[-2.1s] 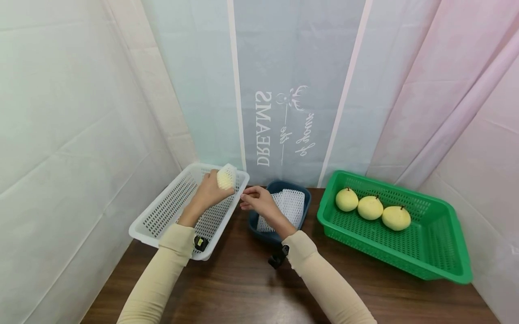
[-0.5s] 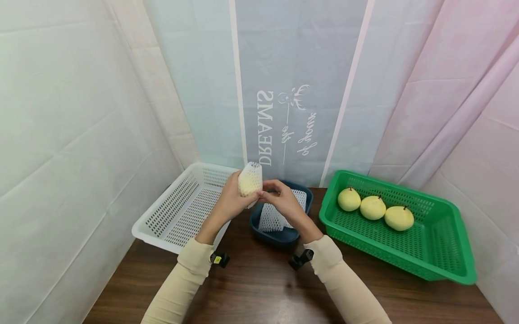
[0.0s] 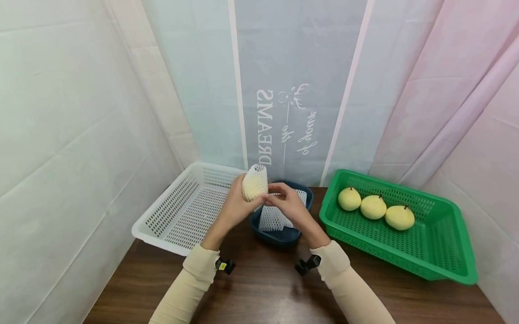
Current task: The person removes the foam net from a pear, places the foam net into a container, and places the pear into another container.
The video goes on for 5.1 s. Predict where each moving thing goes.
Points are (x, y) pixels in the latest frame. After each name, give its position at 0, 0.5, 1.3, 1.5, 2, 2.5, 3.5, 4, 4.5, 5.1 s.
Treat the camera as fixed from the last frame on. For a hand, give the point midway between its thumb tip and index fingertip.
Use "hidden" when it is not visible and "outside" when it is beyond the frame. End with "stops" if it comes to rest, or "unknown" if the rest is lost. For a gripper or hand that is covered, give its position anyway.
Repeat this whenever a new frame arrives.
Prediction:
yellow pear: (255, 187) (261, 192) (271, 204) (274, 208) (278, 219) (280, 229) (284, 244) (285, 252) (287, 259) (287, 262)
white foam net sleeve: (255, 184) (261, 189) (272, 201) (274, 205) (278, 217) (281, 228) (284, 244) (285, 252) (287, 259) (287, 262)
left hand: (262, 185) (268, 190) (273, 203) (276, 206) (281, 217) (285, 230) (287, 245) (289, 255) (289, 264) (290, 266)
right hand: (268, 191) (275, 197) (287, 207) (289, 210) (294, 221) (297, 232) (298, 247) (298, 255) (299, 261) (300, 264)

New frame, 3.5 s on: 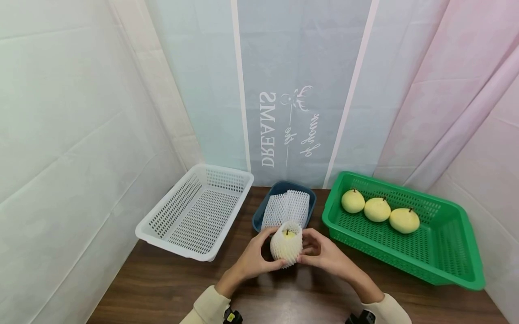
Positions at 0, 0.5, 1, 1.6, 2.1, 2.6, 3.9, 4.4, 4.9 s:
yellow pear: (286, 246) (287, 254) (289, 261) (289, 265) stops
white foam net sleeve: (286, 246) (287, 254) (289, 261) (289, 265) stops
left hand: (290, 248) (291, 258) (291, 266) stops
right hand: (300, 249) (301, 257) (302, 263) (302, 267) (302, 265) (303, 249) (295, 263) stops

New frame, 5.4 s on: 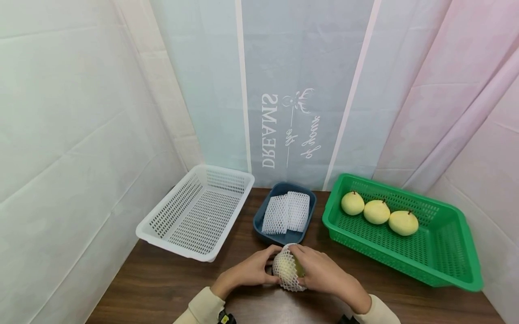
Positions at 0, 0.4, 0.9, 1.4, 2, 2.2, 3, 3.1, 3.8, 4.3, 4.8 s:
yellow pear: (289, 268) (289, 268) (289, 269) (291, 265) (294, 260) (294, 258) (295, 255) (295, 255) (299, 249) (300, 244) (304, 237)
white foam net sleeve: (287, 269) (287, 269) (287, 270) (289, 267) (288, 261) (287, 259) (286, 257) stops
left hand: (289, 268) (289, 269) (289, 270) (290, 270) (286, 268) (285, 267) (284, 264) (285, 265) (285, 265) (284, 263) (283, 260)
right hand: (296, 270) (296, 272) (295, 272) (297, 268) (299, 260) (299, 259) (298, 258) (298, 258) (299, 252) (301, 247) (304, 241)

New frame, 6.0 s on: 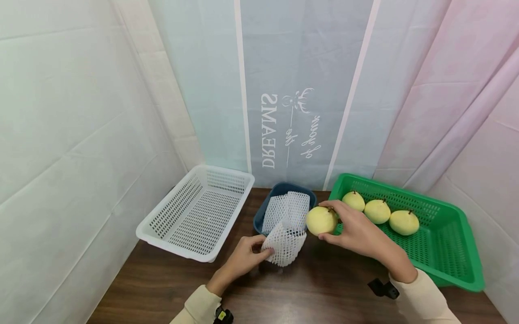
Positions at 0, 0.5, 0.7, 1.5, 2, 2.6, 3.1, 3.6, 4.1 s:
yellow pear: (321, 221) (329, 216) (333, 214) (344, 211) (347, 212) (348, 213) (347, 214) (347, 216) (348, 219)
white foam net sleeve: (284, 243) (284, 235) (285, 232) (289, 221) (291, 214) (292, 210) stops
left hand: (277, 252) (278, 246) (278, 245) (284, 232) (284, 227) (287, 222) stops
right hand: (324, 223) (333, 217) (338, 215) (347, 212) (348, 213) (350, 213) (349, 215) (351, 217) (352, 221)

